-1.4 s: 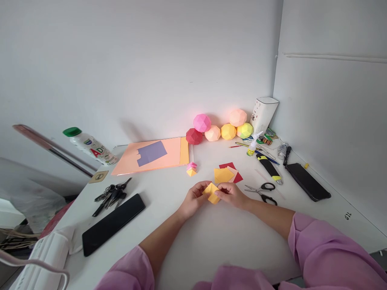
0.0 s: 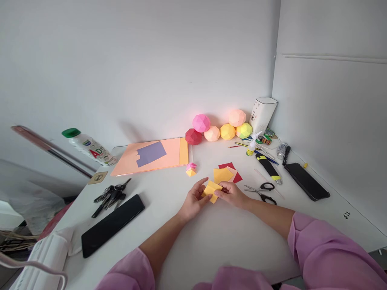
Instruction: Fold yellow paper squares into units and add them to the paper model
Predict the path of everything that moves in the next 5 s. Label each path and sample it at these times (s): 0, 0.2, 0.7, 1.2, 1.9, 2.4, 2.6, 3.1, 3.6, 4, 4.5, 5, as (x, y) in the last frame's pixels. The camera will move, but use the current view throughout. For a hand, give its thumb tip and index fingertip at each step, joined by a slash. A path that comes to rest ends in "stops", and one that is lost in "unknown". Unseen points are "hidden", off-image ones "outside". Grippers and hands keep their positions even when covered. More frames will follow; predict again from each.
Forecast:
folded yellow paper unit: (212, 191) (212, 191) (212, 192) (213, 194) (214, 194) (213, 197) stops
left hand: (211, 195)/(209, 179) (212, 197)/(211, 180) (212, 195)/(214, 186) (213, 195)/(217, 192) (214, 195)/(219, 191) (214, 195)/(219, 193) (213, 195)/(219, 194) (213, 196)/(218, 199) (213, 196)/(216, 202) (213, 197)/(216, 203) (212, 195)/(215, 201) (212, 194)/(213, 196)
right hand: (215, 192)/(221, 195) (215, 194)/(220, 196) (216, 192)/(222, 199) (216, 191)/(219, 195) (215, 193)/(221, 198) (216, 193)/(216, 188) (216, 192)/(214, 190) (216, 193)/(216, 193) (216, 194)/(216, 194) (216, 194)/(218, 193) (219, 187)/(216, 190) (216, 192)/(215, 193)

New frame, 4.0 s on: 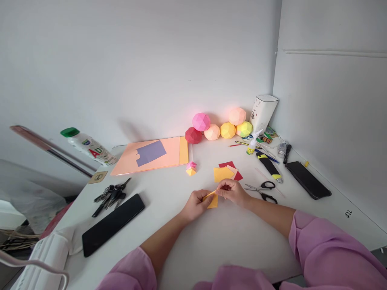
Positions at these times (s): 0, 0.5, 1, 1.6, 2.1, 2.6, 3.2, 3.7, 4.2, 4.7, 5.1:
left hand: (214, 196)/(216, 201) (213, 194)/(215, 200) (213, 193)/(213, 195) (212, 192)/(214, 195) (210, 190)/(213, 192) (211, 191)/(212, 194) (210, 191)/(211, 197) (212, 193)/(210, 195) (206, 188)/(206, 191) (213, 195)/(211, 198) (207, 191)/(205, 195)
right hand: (216, 193)/(219, 192) (219, 186)/(216, 189) (217, 190)/(215, 192) (217, 191)/(213, 192) (217, 191)/(213, 192) (217, 189)/(215, 191) (217, 189)/(215, 192) (215, 194)/(214, 198) (219, 189)/(219, 194) (216, 195)/(217, 197) (221, 187)/(224, 189)

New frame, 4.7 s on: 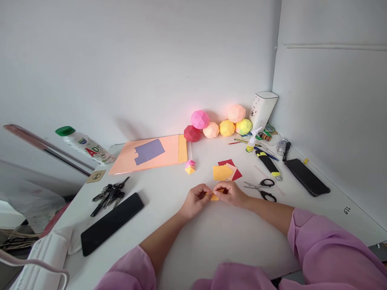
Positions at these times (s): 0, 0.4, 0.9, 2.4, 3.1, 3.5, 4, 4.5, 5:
folded yellow paper unit: (214, 197) (210, 193) (211, 193) (212, 193) (210, 189) (209, 190) (210, 191) stops
left hand: (212, 193)/(210, 196) (207, 189)/(204, 193) (209, 189)/(207, 192) (212, 190)/(208, 187) (209, 192)/(213, 182) (209, 192)/(212, 183) (211, 191)/(214, 189) (212, 192)/(216, 192) (212, 192)/(215, 195)
right hand: (215, 194)/(216, 196) (220, 185)/(223, 187) (216, 188)/(219, 190) (215, 189)/(214, 190) (214, 189)/(218, 193) (214, 190)/(217, 195) (214, 190)/(218, 193) (215, 190)/(218, 192) (215, 190)/(217, 187)

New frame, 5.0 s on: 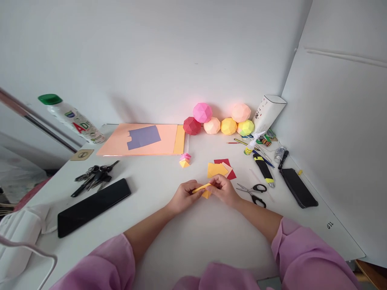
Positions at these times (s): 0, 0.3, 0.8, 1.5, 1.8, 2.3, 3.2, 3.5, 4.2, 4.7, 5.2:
left hand: (204, 190)/(206, 193) (204, 190)/(206, 193) (204, 189)/(206, 192) (204, 190)/(205, 194) (204, 189)/(204, 195) (203, 188)/(201, 195) (203, 186)/(203, 185) (204, 187)/(203, 187) (200, 183)/(198, 187) (199, 183)/(198, 184) (202, 188)/(200, 190)
right hand: (207, 188)/(210, 185) (207, 188)/(206, 186) (206, 187)/(206, 187) (206, 188)/(206, 188) (206, 188)/(206, 188) (211, 182)/(207, 187) (208, 187)/(203, 185) (207, 187)/(203, 186) (208, 186)/(205, 185) (207, 186)/(203, 185) (205, 188)/(202, 190)

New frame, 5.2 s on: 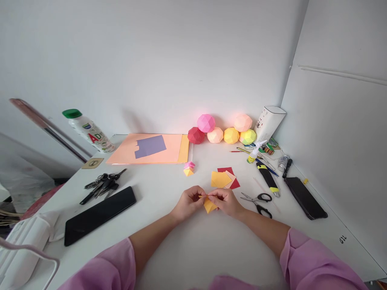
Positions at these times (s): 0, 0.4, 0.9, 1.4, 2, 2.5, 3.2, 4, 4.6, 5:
folded yellow paper unit: (209, 205) (210, 200) (210, 206) (209, 201) (209, 195) (206, 198) stops
left hand: (206, 197)/(204, 199) (202, 190)/(200, 192) (207, 200)/(204, 201) (205, 193)/(202, 198) (201, 186)/(201, 183) (202, 190)/(204, 183) (206, 197)/(205, 180) (206, 197)/(208, 189) stops
right hand: (209, 197)/(207, 199) (212, 194)/(209, 195) (212, 200)/(213, 202) (214, 194)/(213, 195) (214, 191)/(209, 188) (213, 193)/(210, 192) (212, 194)/(210, 192) stops

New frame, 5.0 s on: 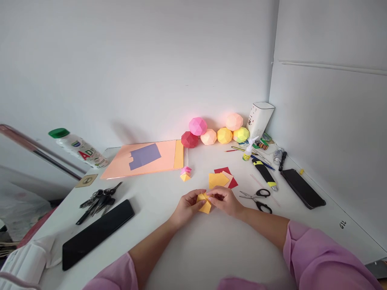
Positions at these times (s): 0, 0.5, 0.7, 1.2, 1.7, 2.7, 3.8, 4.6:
left hand: (205, 200)/(206, 192) (205, 200)/(206, 194) (205, 200)/(206, 194) (205, 201)/(206, 195) (205, 200)/(206, 198) stops

